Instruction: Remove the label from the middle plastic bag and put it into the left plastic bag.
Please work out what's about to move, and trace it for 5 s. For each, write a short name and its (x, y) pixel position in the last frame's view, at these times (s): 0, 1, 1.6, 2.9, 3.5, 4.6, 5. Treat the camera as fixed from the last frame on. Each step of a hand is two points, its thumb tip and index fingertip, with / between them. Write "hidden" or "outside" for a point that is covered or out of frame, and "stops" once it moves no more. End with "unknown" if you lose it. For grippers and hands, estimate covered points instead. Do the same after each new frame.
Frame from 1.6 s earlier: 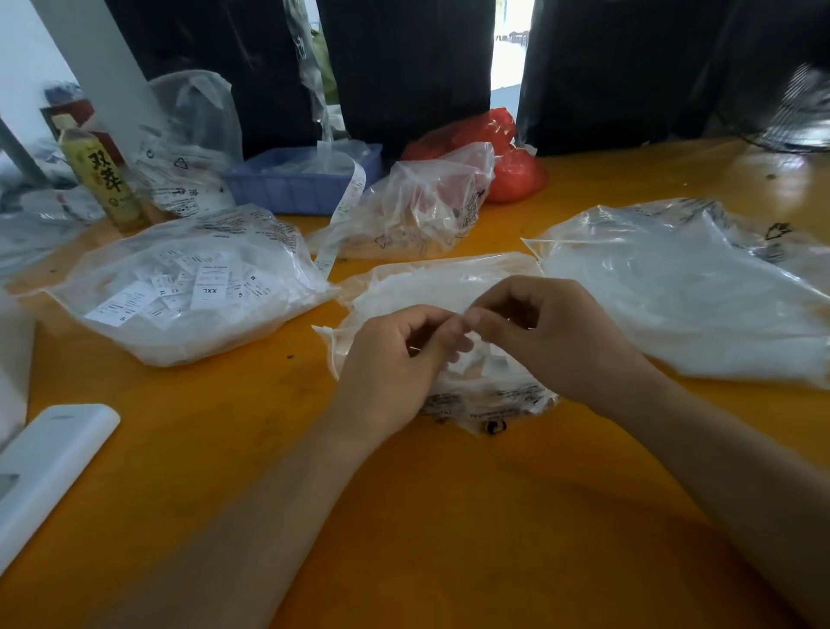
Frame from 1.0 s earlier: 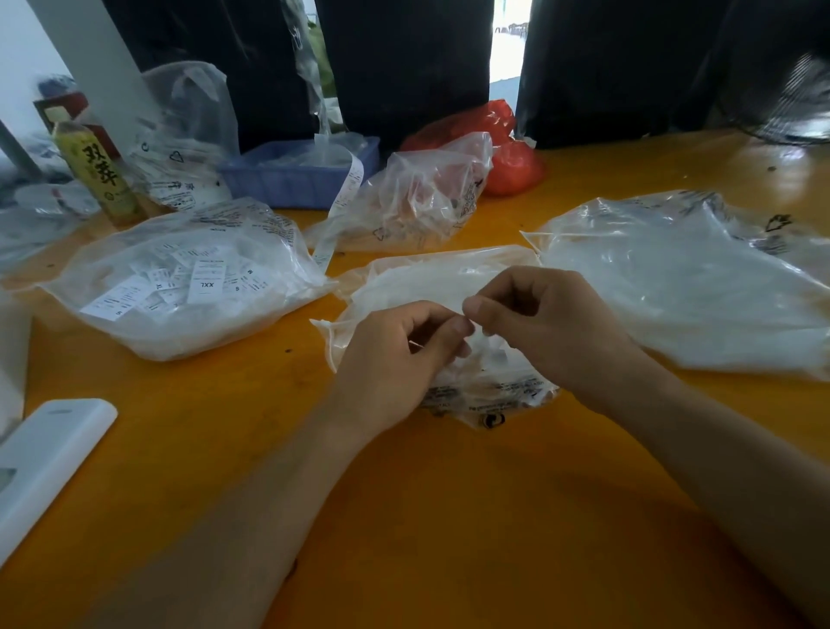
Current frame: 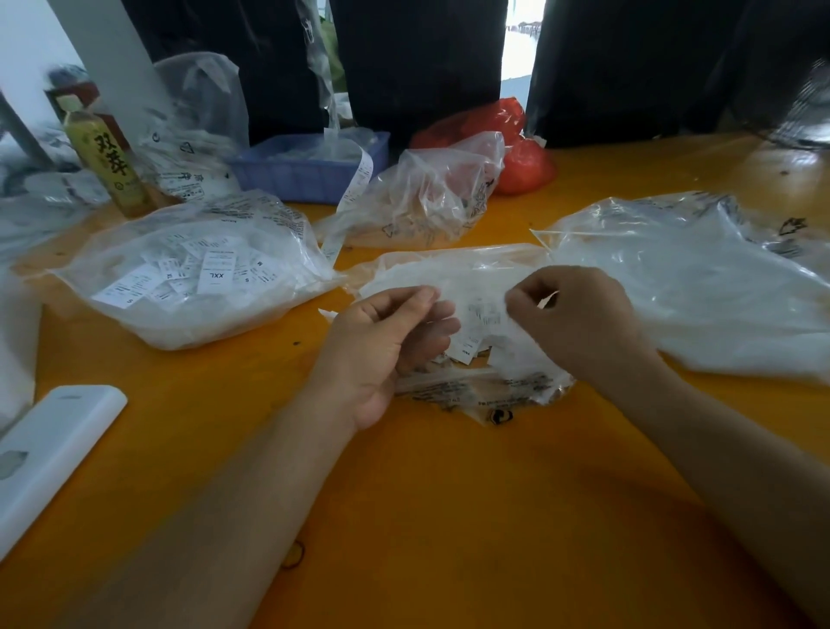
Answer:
white printed label: (511, 324) (487, 306) (499, 272) (460, 306) hidden (181, 275) (181, 275)
small clear plastic sleeve: (438, 322) (450, 317) (457, 317) (460, 313) hidden hidden hidden
left hand: (430, 294)/(439, 293) (440, 306)/(450, 294) (455, 309)/(460, 294) (457, 311)/(452, 285) (198, 275)/(198, 275) (393, 278)/(407, 284) (404, 286)/(417, 291)
right hand: (514, 289)/(514, 309) (514, 294)/(508, 299) (525, 267)/(511, 262) (483, 298)/(487, 279) (502, 284)/(498, 274) (678, 289)/(659, 299) (699, 308)/(677, 312)

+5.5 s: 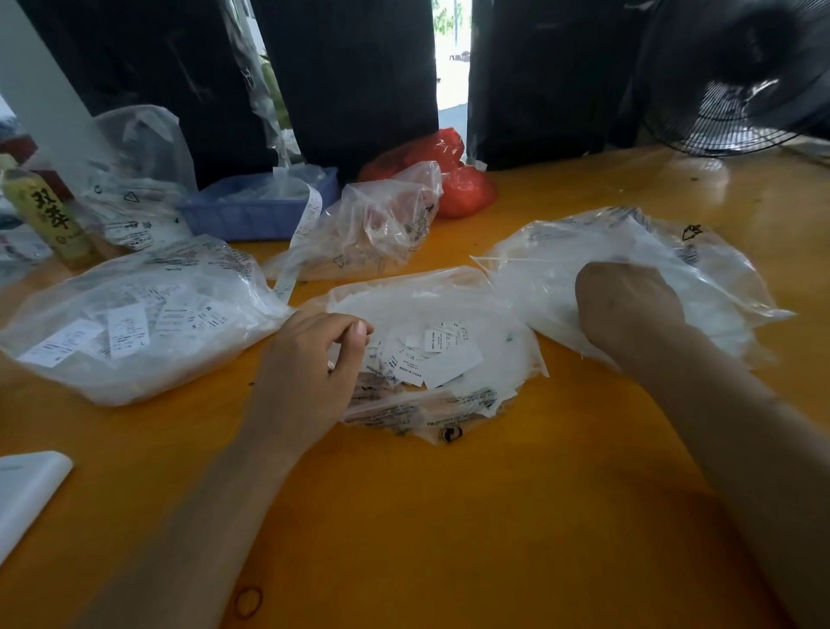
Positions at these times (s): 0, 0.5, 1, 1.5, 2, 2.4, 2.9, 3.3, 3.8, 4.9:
white printed label: (450, 364) (450, 364) (450, 364) (450, 364) (450, 364) (450, 364) (450, 364) (439, 379) (461, 318) (452, 287)
small clear plastic sleeve: hidden hidden hidden (422, 335) (418, 327) (411, 352) (382, 340) (384, 345) (386, 342) (419, 356)
left hand: (353, 320)/(368, 328) (363, 326)/(374, 332) (393, 336)/(404, 338) (439, 326)/(429, 320) (406, 336)/(405, 324) (398, 334)/(404, 335) (375, 323)/(369, 320) (381, 326)/(381, 317) (375, 316)/(382, 320) (428, 348)/(423, 332)
right hand: (623, 312)/(605, 316) (609, 297)/(588, 311) (575, 234)/(574, 245) (432, 319)/(429, 317) (432, 312)/(431, 301) (419, 328)/(422, 343) (435, 331)/(423, 324) (451, 358)/(437, 354) (441, 303)/(436, 286) (459, 290)/(463, 269)

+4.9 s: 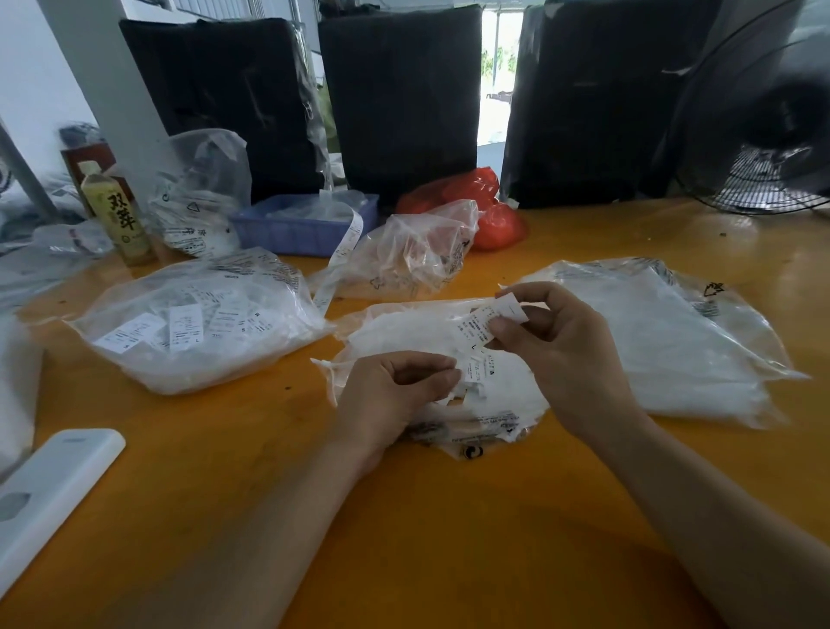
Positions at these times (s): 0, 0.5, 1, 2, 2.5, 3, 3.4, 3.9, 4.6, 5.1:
white printed label: (493, 318) (480, 336) (475, 340) (463, 363) (453, 354) (279, 343) (159, 336) stops
small clear plastic sleeve: (451, 377) (462, 375) (466, 372) (457, 369) (449, 356) hidden hidden hidden hidden hidden
left hand: (460, 371)/(456, 355) (465, 383)/(462, 371) (463, 368)/(468, 363) (455, 362)/(453, 355) (450, 362)/(439, 334) (233, 326)/(226, 331) (240, 306)/(203, 310) (318, 304)/(311, 311) (397, 328)/(405, 338) (455, 340)/(457, 322)
right hand: (494, 320)/(499, 302) (484, 334)/(483, 324) (486, 332)/(487, 324) (470, 340)/(480, 318) (478, 339)/(475, 326) (487, 333)/(479, 330) (529, 308)/(525, 317) (665, 349)/(643, 358) (606, 304)/(637, 340) (514, 304)/(512, 328)

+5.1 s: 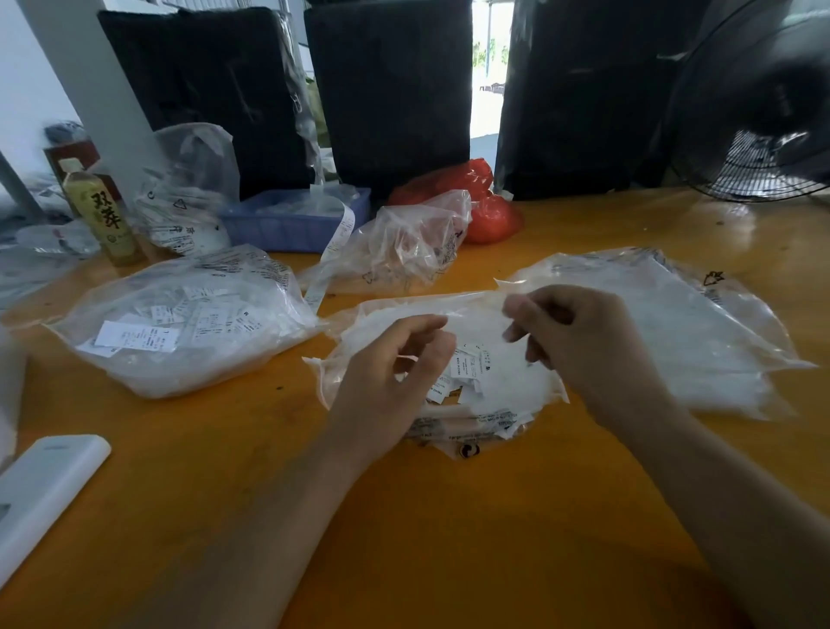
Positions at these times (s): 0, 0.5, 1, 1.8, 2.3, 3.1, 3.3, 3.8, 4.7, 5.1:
white printed label: hidden (478, 365) (467, 346) (481, 314) (477, 329) (484, 328) (478, 337) (491, 324) (455, 356) (448, 358)
small clear plastic sleeve: (493, 318) (413, 347) (413, 349) (422, 348) (433, 352) (435, 354) (437, 354) (438, 357) (444, 360) (445, 359)
left hand: (448, 336)/(450, 317) (409, 338)/(403, 328) (406, 340)/(406, 328) (417, 339)/(423, 334) (428, 346)/(432, 339) stops
right hand: (508, 298)/(507, 323) (465, 361)/(463, 343) (475, 315)/(466, 324) (503, 308)/(496, 317) (495, 319)/(489, 325) (496, 319)/(491, 316) (492, 327)/(487, 326) (503, 314)/(497, 312) (484, 327)/(487, 327) (479, 326)/(475, 333)

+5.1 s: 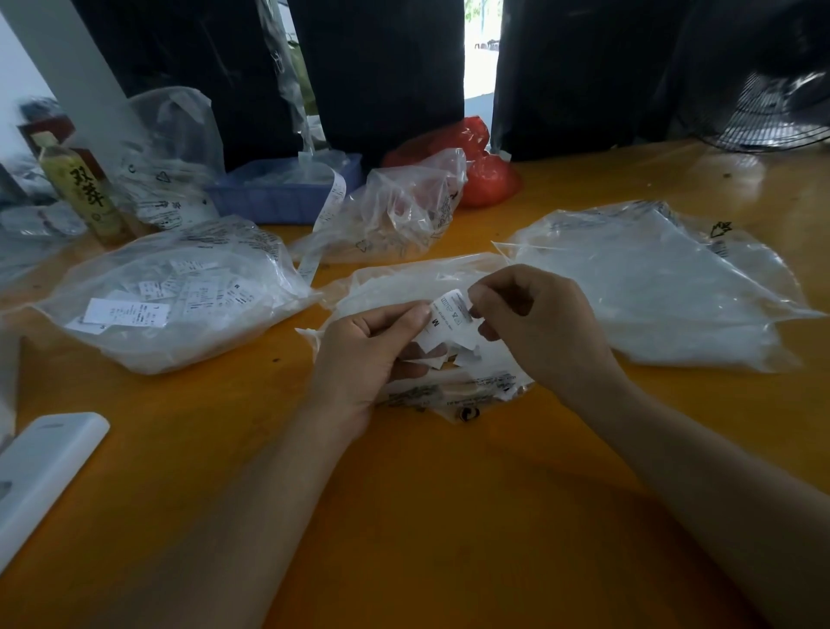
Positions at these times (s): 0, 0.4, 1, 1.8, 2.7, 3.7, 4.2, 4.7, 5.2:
white printed label: (444, 320) (444, 322) (439, 327) hidden (171, 285) stops
white printed label: hidden hidden hidden (464, 332) (464, 332) hidden hidden (464, 332) (490, 281)
small clear plastic sleeve: hidden hidden hidden hidden hidden (453, 316) (440, 317) (397, 323) (407, 326)
left hand: (427, 310)/(433, 302) (432, 311)/(437, 305) (430, 307)/(431, 298) (193, 311)/(190, 309) (282, 269)/(281, 280) (430, 315)/(429, 303) (422, 305)/(423, 307) (405, 310)/(386, 300) (409, 320)/(405, 304)
right hand: (476, 287)/(471, 295) (472, 303)/(477, 297) (460, 304)/(469, 297) (490, 272)/(485, 278) (658, 283)/(640, 295) (476, 276)/(442, 321) (463, 302)/(459, 326) (471, 313)/(472, 303) (505, 267)/(498, 287)

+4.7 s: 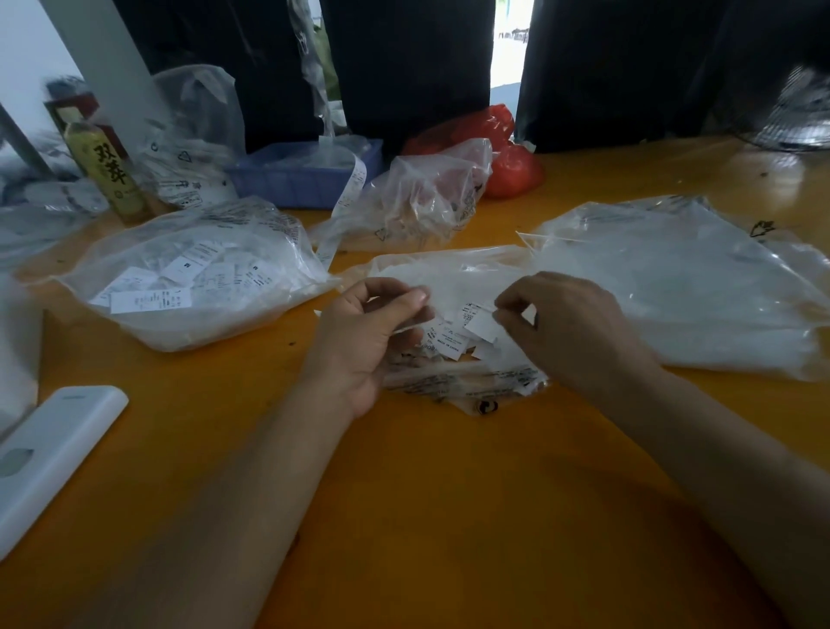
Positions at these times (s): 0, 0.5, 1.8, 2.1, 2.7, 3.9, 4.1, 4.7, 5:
white printed label: (485, 324) (515, 272) (506, 291) (498, 308) (495, 319) (492, 321) (489, 323) (468, 320) (467, 322)
small clear plastic sleeve: (418, 311) (428, 315) (447, 312) (452, 315) (456, 319) (462, 325) stops
left hand: (427, 298)/(408, 287) (432, 308)/(427, 292) (440, 304)/(445, 289) (447, 305)/(450, 292) (447, 304)/(446, 294) (464, 320)/(459, 302) (464, 319)/(459, 300) (454, 309)/(449, 295) (458, 313)/(451, 296)
right hand: (494, 304)/(494, 294) (532, 259)/(524, 278) (496, 289)/(496, 267) (486, 306)/(485, 289) (485, 322)/(484, 297) (485, 320)/(486, 299) (485, 317)/(484, 306) (488, 294)/(493, 285) (485, 306)/(494, 307)

